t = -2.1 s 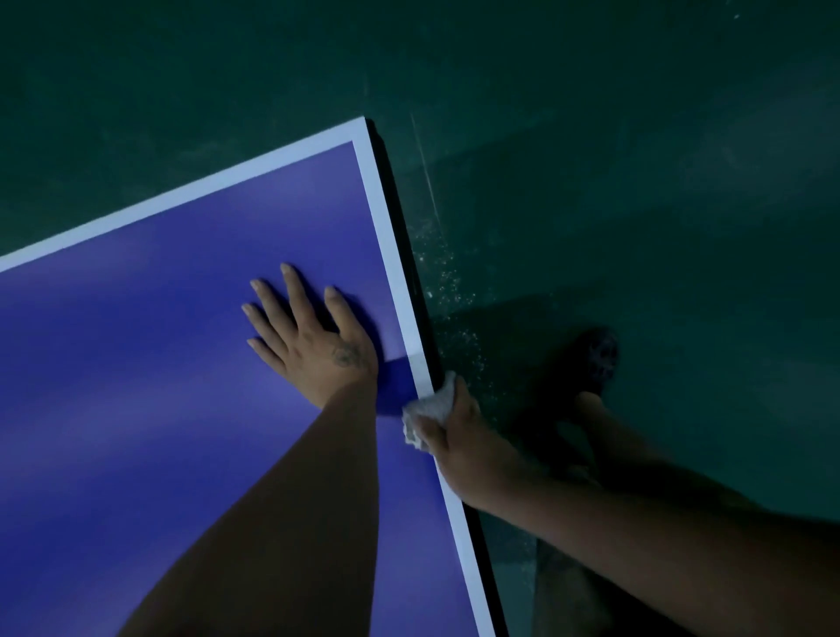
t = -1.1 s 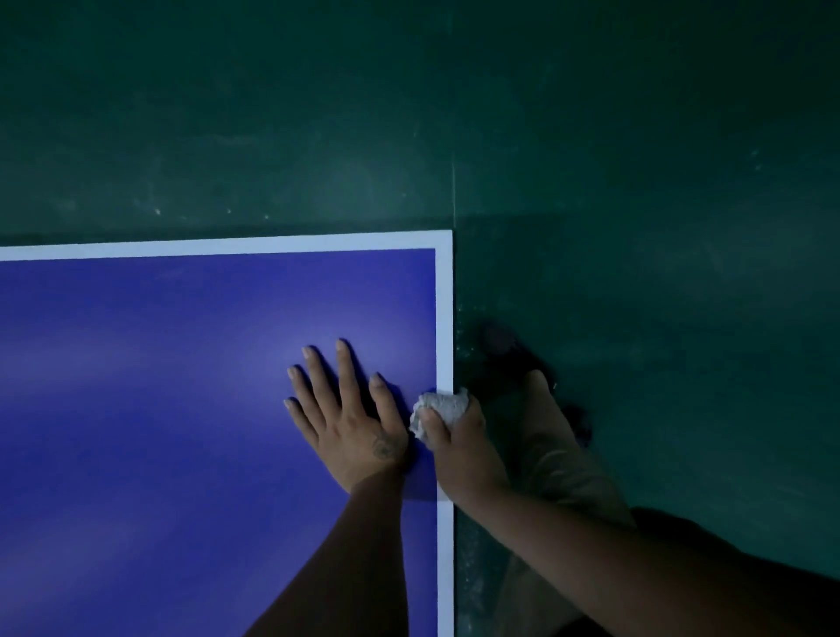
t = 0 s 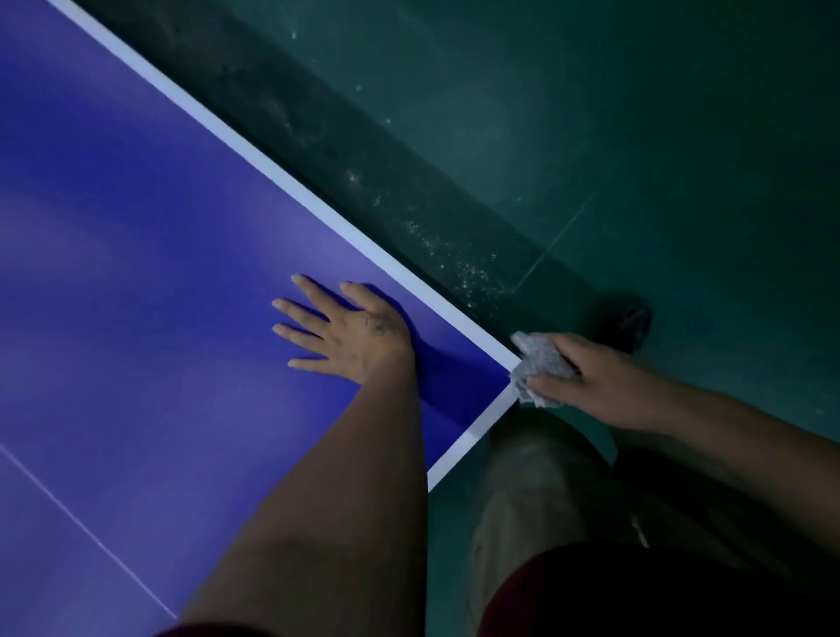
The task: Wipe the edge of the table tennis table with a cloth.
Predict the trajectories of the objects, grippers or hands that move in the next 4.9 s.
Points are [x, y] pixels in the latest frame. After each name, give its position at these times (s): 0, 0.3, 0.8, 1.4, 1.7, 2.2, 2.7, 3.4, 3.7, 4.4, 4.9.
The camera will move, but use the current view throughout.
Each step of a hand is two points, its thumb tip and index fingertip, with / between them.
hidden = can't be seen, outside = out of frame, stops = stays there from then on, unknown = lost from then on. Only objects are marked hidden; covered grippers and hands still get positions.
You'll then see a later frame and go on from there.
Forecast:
small grey cloth: [539, 366] [495, 358] [501, 356] [411, 281] [419, 291] [324, 213] [368, 252] [319, 212] [247, 156] [259, 165] [99, 31]
left hand: [337, 289]/[290, 284] [341, 293]/[293, 287] [341, 292]/[295, 287] [338, 299]/[295, 289] [344, 300]/[299, 290] [343, 302]/[300, 291] [343, 305]/[302, 293] [121, 150]/[91, 171] [124, 159]/[93, 175] [122, 165]/[96, 177] [126, 168]/[98, 179]
right hand: [528, 372]/[522, 336] [482, 356]/[493, 336] [491, 362]/[499, 316] [396, 278]/[417, 259] [398, 282]/[422, 258] [307, 208]/[339, 200] [347, 245]/[374, 223] [306, 214]/[315, 182] [229, 145]/[254, 144] [235, 160]/[270, 164] [87, 33]/[107, 39]

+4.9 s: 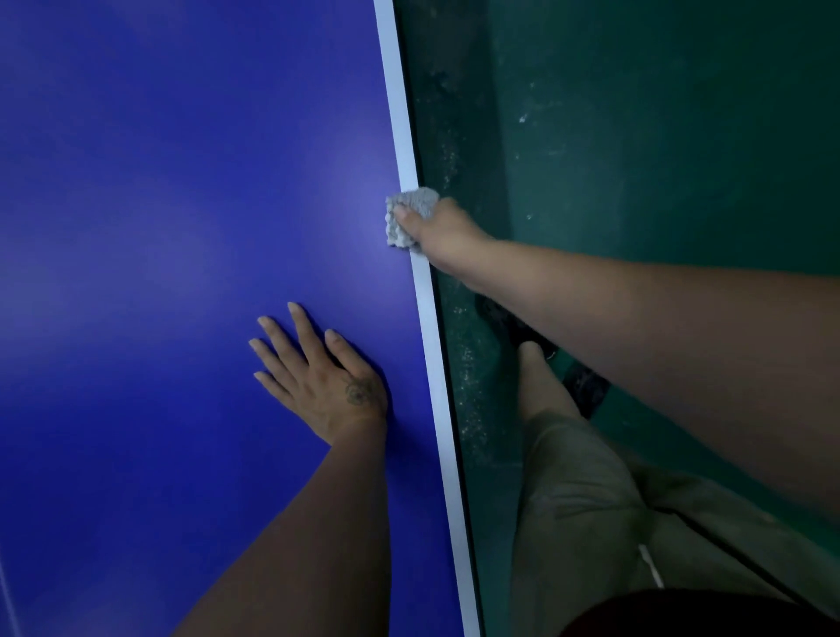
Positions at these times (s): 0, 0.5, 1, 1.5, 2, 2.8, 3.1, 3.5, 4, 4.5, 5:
small grey cloth: [409, 214] [413, 267] [409, 223] [382, 35] [402, 119] outside outside outside outside outside outside
left hand: [322, 337]/[285, 313] [322, 340]/[285, 315] [321, 179]/[276, 150] outside outside outside outside outside outside outside outside
right hand: [398, 207]/[410, 225] [397, 258]/[413, 258] [396, 225]/[420, 211] [376, 22]/[361, 42] [386, 97]/[419, 101] outside outside outside outside outside outside

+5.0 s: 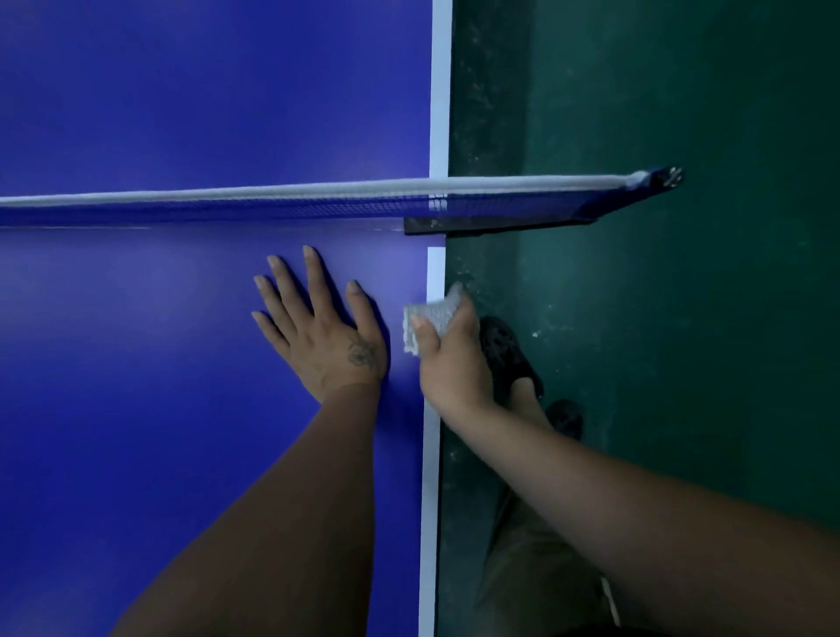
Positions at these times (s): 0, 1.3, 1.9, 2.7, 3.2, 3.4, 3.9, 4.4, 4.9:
small grey cloth: [429, 322] outside outside [548, 51] [437, 142] [435, 67] [439, 37] outside outside
left hand: [344, 287]/[299, 255] [639, 285]/[574, 264] outside [364, 15]/outside [349, 29]/outside [347, 24]/outside [349, 21]/outside outside outside
right hand: [419, 315]/[457, 287] outside/[800, 145] outside outside/[526, 65] [432, 105]/[454, 137] [426, 25]/[430, 81] [428, 2]/[444, 40] outside outside

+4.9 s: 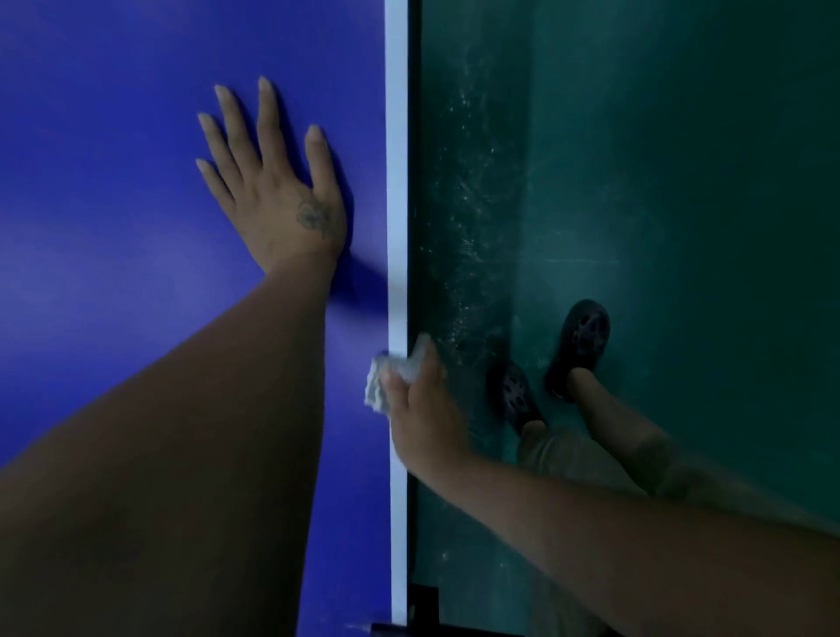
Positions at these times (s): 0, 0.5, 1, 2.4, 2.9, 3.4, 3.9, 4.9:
small grey cloth: [394, 377] [397, 285] [393, 114] outside [392, 57] outside outside outside
left hand: [304, 132]/[249, 89] [300, 137]/[254, 95] [297, 140]/[255, 97] [305, 126]/[261, 86] outside outside outside outside
right hand: [386, 364]/[420, 330] [382, 269]/[419, 242] [375, 78]/[390, 124] outside [376, 42]/[399, 49] outside outside outside

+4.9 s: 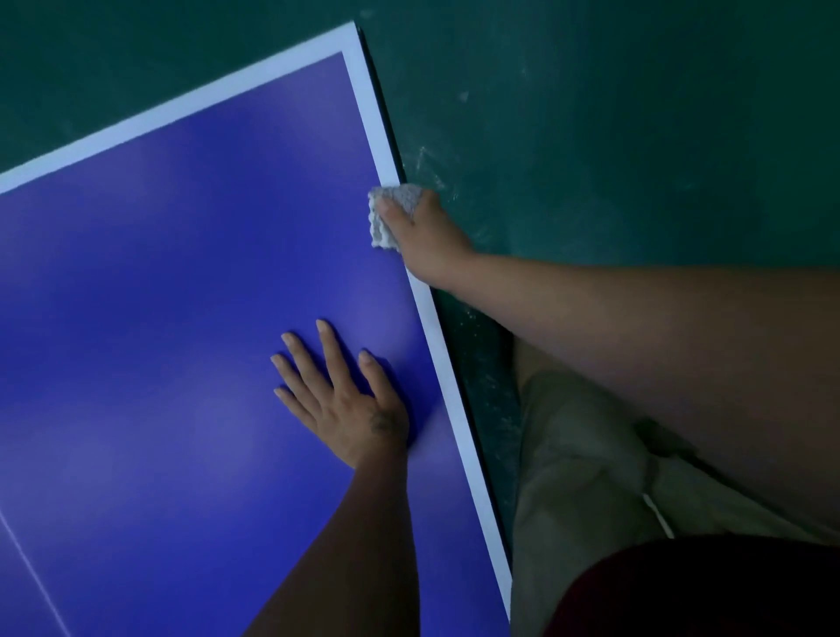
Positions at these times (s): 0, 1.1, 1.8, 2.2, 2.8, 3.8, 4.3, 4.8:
small grey cloth: [392, 213] [404, 227] [353, 76] [303, 106] [317, 106] [167, 166] [238, 113] [177, 145]
left hand: [356, 357]/[312, 330] [268, 195]/[214, 211] [222, 184]/[180, 213] [222, 181]/[184, 212] [225, 181]/[184, 210] [243, 189]/[198, 219] [182, 216]/[156, 253] [47, 271]/[37, 315]
right hand: [375, 198]/[393, 215] [384, 222]/[402, 233] [331, 72]/[346, 67] [281, 101]/[307, 88] [298, 108]/[321, 96] [139, 171]/[186, 165] [198, 120]/[244, 119] [154, 156]/[190, 154]

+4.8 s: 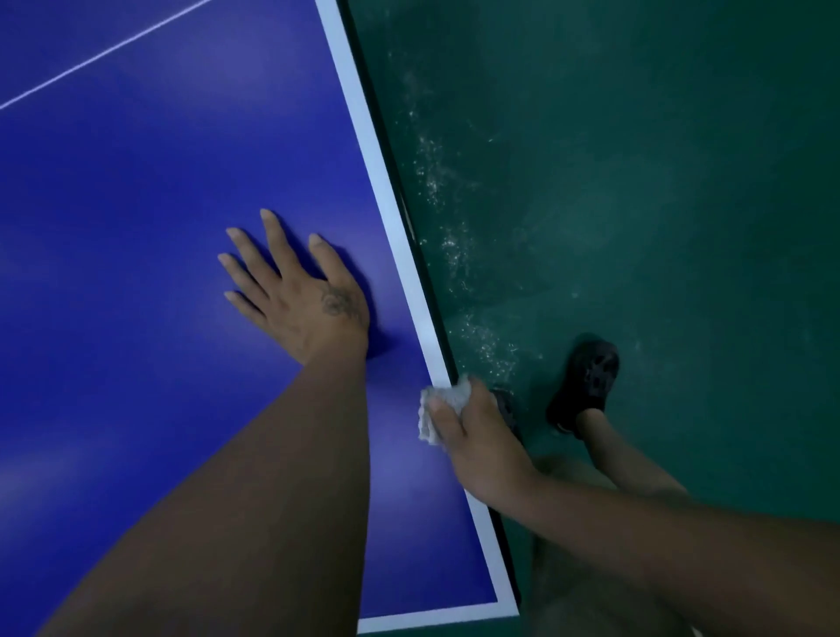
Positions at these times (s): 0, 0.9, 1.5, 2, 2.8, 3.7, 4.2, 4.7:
small grey cloth: [444, 410] [430, 355] [351, 101] [366, 159] outside outside outside outside
left hand: [308, 245]/[257, 220] [304, 243]/[257, 221] [306, 253]/[259, 228] [252, 39]/[203, 14] outside outside outside outside
right hand: [430, 397]/[441, 405] [416, 356]/[446, 312] [329, 71]/[369, 96] [345, 140]/[384, 139] outside outside outside outside

